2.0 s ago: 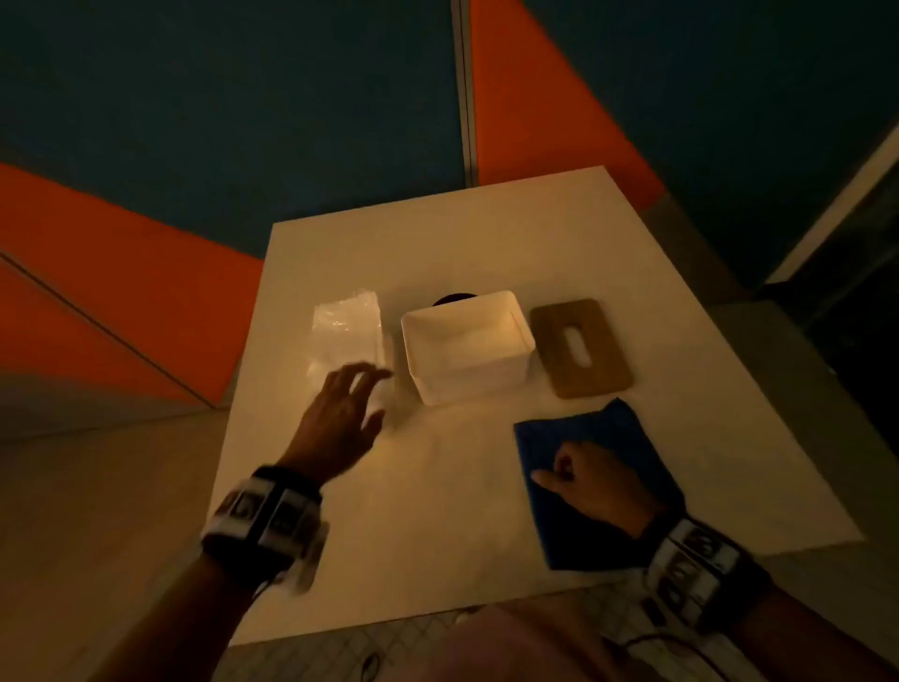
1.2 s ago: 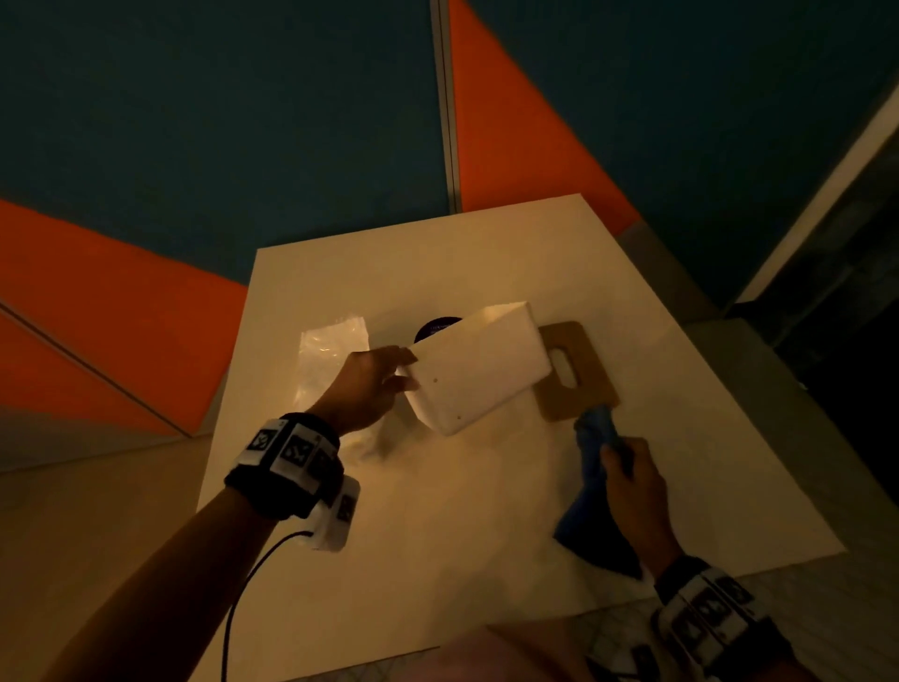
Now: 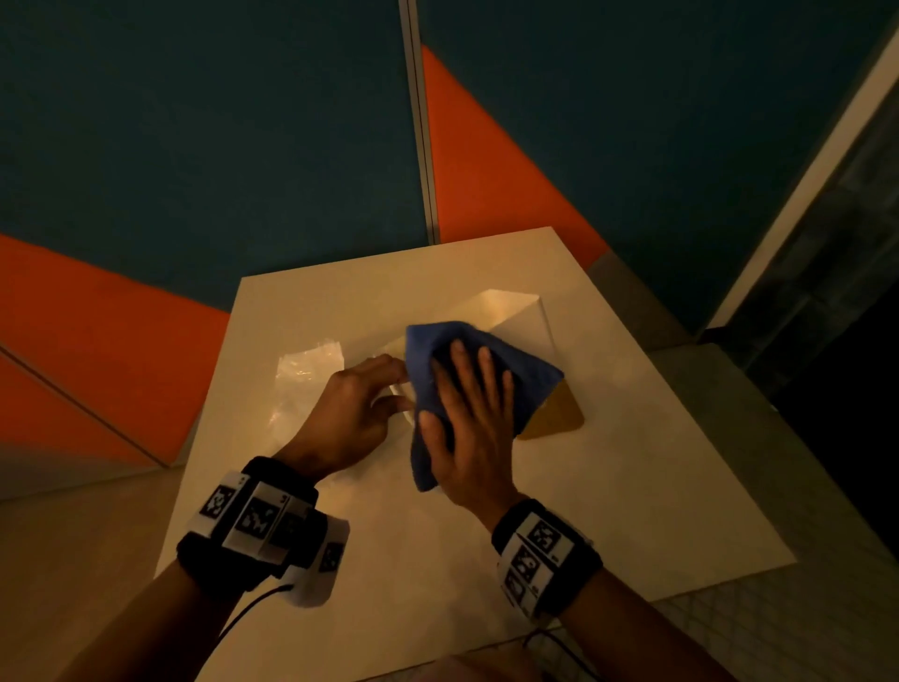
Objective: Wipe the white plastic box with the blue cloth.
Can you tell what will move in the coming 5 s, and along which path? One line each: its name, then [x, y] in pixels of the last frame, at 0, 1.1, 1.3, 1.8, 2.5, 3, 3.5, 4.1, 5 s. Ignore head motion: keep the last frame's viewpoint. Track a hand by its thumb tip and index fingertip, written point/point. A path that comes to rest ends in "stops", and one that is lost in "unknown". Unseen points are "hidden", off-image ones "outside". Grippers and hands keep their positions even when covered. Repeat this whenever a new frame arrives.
white plastic box: [485, 330] [445, 335] [440, 352] [433, 376] [446, 345] [451, 368] [436, 386] [430, 338] [434, 380]
blue cloth: [471, 387] [480, 398] [481, 410] [502, 405] [476, 414] [501, 397] [519, 380] [498, 396] [527, 437]
left hand: [402, 400]/[421, 380] [415, 394]/[398, 322] [434, 414]/[387, 337] [436, 417]/[388, 352] [453, 418]/[406, 329] [445, 435]/[392, 350] [422, 458]/[370, 354] [417, 423]/[360, 315] [416, 401]/[387, 364]
right hand: [430, 401]/[441, 351] [510, 325]/[524, 322] [515, 318]/[548, 303] [505, 295]/[493, 315] [454, 314]/[464, 340] [517, 289]/[568, 288] [508, 270]/[496, 267] [481, 303]/[474, 318] [473, 263]/[448, 305]

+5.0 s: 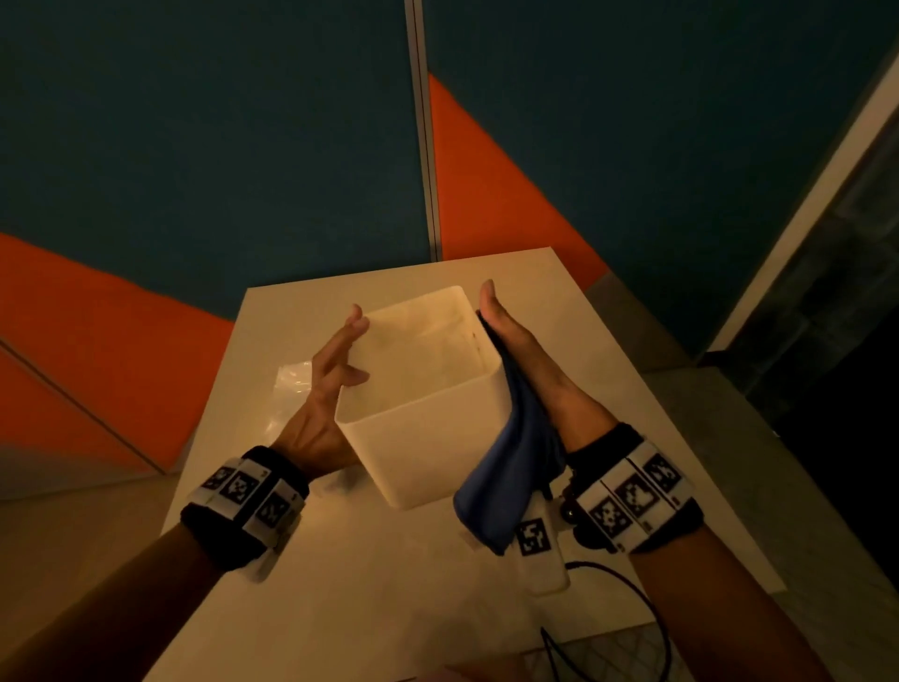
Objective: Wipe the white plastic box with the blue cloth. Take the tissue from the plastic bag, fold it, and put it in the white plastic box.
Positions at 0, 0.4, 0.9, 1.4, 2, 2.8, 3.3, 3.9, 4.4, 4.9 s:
white plastic box: [424, 394] [467, 364] [458, 376] [425, 401] [420, 402] [411, 410] stops
blue cloth: [513, 453] [489, 446] [494, 430] [557, 515] [521, 537] [533, 560] [530, 540] stops
clear plastic bag: [289, 397] [289, 397] [289, 397] [289, 397] [289, 397] [289, 397] [284, 413] [245, 435] [215, 419] [215, 419]
left hand: [404, 413]/[378, 377] [398, 382]/[415, 338] [402, 413]/[411, 402] [355, 415]/[370, 416] [363, 419]/[378, 413] [379, 436]/[381, 410] [294, 448]/[301, 446] [225, 498]/[234, 495] [287, 433]/[284, 412] [299, 428]/[274, 421]
right hand: [464, 283]/[441, 322] [498, 337]/[508, 352] [572, 327]/[582, 333] [508, 436]/[513, 415] [494, 540]/[502, 534] [489, 539]/[486, 506] [407, 470]/[403, 440] [319, 365]/[311, 370] [302, 387]/[295, 362] [299, 386]/[254, 369]

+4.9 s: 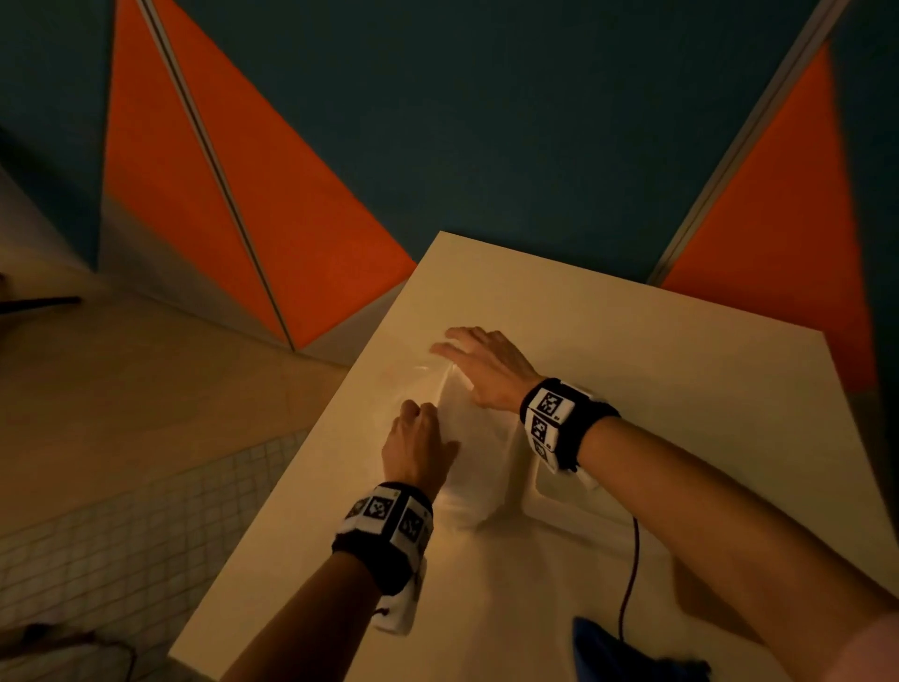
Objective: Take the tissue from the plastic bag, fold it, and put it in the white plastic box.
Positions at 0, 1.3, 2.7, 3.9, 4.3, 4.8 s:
bunch of white tissues: [464, 429] [458, 397] [452, 369] [575, 484] [534, 477] [498, 451]
left hand: [457, 439]/[433, 414] [444, 434]/[404, 400] [416, 372]/[414, 371] [485, 502]/[530, 478] [450, 444]/[451, 449] [495, 531]/[458, 390]
right hand: [473, 389]/[435, 347] [513, 387]/[508, 360] [554, 382]/[538, 390] [654, 468]/[653, 410] [597, 460]/[610, 433] [545, 444]/[557, 431]

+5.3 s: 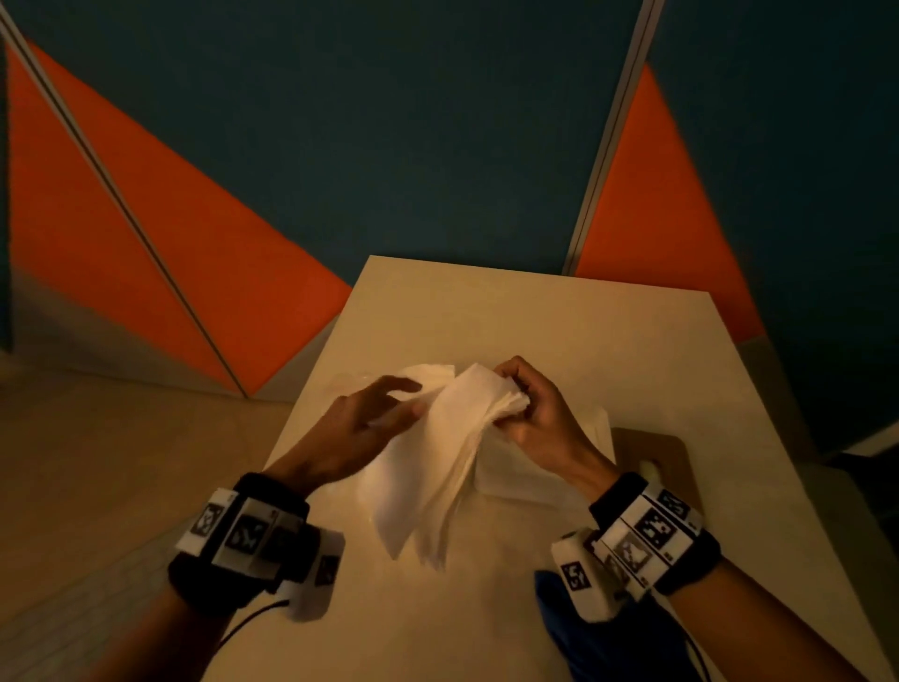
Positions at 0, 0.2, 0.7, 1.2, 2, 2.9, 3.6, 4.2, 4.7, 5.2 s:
bunch of white tissues: [433, 457] [427, 474] [439, 445] [490, 474] [548, 441] [562, 427] [547, 443] [517, 447] stops
left hand: [424, 404]/[425, 388] [412, 407]/[399, 425] [388, 377]/[381, 403] [468, 471]/[470, 438] [499, 426]/[493, 407] [505, 408]/[515, 389] [502, 463]/[502, 436] [405, 450]/[373, 441] [410, 445]/[394, 429] [422, 454]/[423, 433]
right hand: [478, 415]/[486, 388] [475, 421]/[487, 350] [491, 440]/[497, 422] [519, 416]/[528, 401] [562, 435]/[580, 370] [590, 419]/[607, 397] [580, 468]/[576, 443] [441, 401]/[444, 382] [437, 410]/[420, 387] [439, 408]/[397, 394]

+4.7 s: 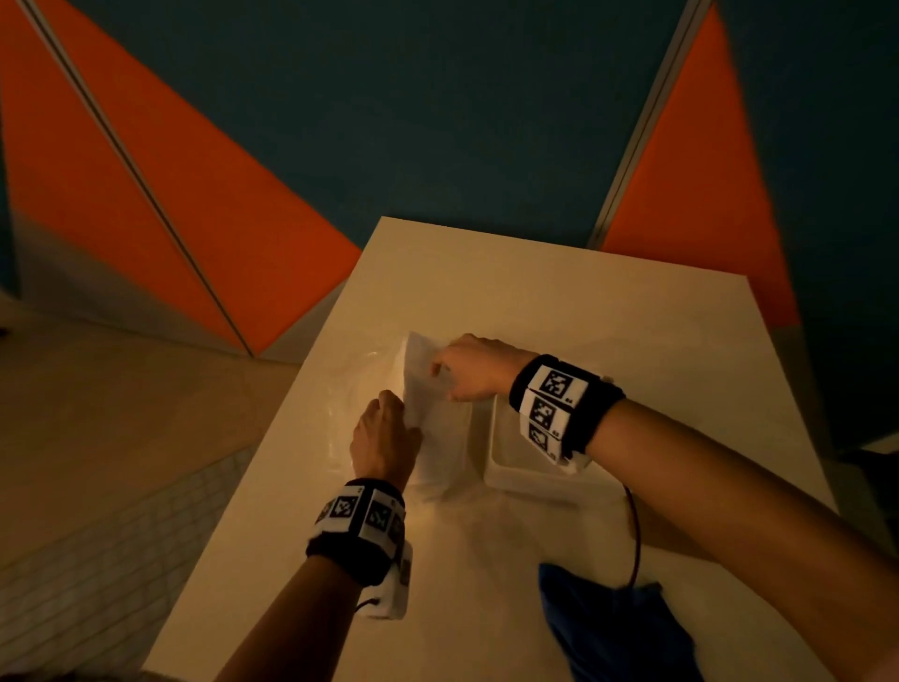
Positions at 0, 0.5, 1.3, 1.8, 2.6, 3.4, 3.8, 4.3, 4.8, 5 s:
bunch of white tissues: [426, 397] [423, 397] [431, 385] [409, 388] [433, 375] [395, 400] [394, 411] stops
left hand: [416, 427]/[400, 410] [429, 438]/[431, 417] [389, 419]/[385, 405] [360, 396]/[353, 387] [398, 404]/[396, 390] [377, 432]/[313, 383] [383, 445]/[323, 378] [372, 426]/[343, 384] [345, 422]/[343, 410] [345, 434]/[341, 424]
right hand: [447, 393]/[430, 366] [450, 390]/[405, 372] [474, 360]/[473, 343] [478, 356]/[477, 345] [444, 383]/[434, 370] [429, 431]/[462, 347] [460, 369]/[443, 346] [455, 365]/[450, 377] [461, 367]/[472, 389] [461, 381]/[464, 384]

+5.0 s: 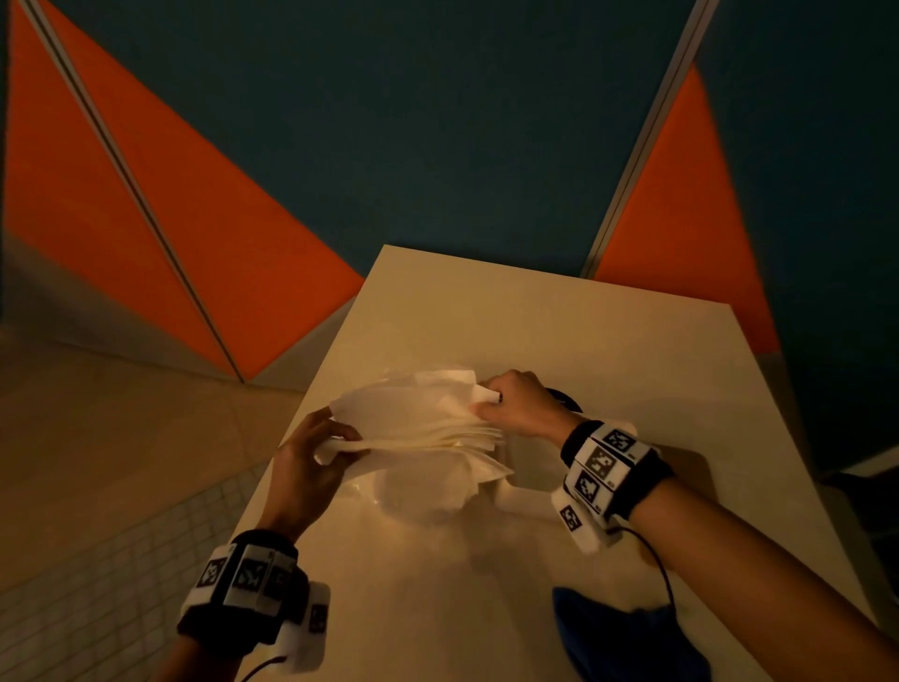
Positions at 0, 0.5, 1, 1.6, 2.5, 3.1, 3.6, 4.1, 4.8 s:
bunch of white tissues: [417, 429] [426, 418] [615, 455] [602, 463] [562, 455] stops
bunch of white tissues: hidden hidden [453, 415] [453, 415] [436, 447] [435, 430] [451, 390] [448, 410] [478, 364]
left hand: [361, 456]/[361, 445] [367, 412]/[354, 402] [528, 421]/[536, 414] [531, 479]/[529, 450] [427, 465]/[386, 450] [427, 460]/[412, 452] [420, 440]/[412, 422] [422, 443]/[413, 424] [427, 422]/[429, 434]
right hand: [475, 403]/[477, 406] [474, 430]/[480, 398] [633, 449]/[646, 417] [622, 455]/[608, 421] [405, 425]/[386, 425] [435, 397]/[421, 396] [475, 363]/[470, 345] [478, 408]/[467, 378] [534, 344]/[528, 329]

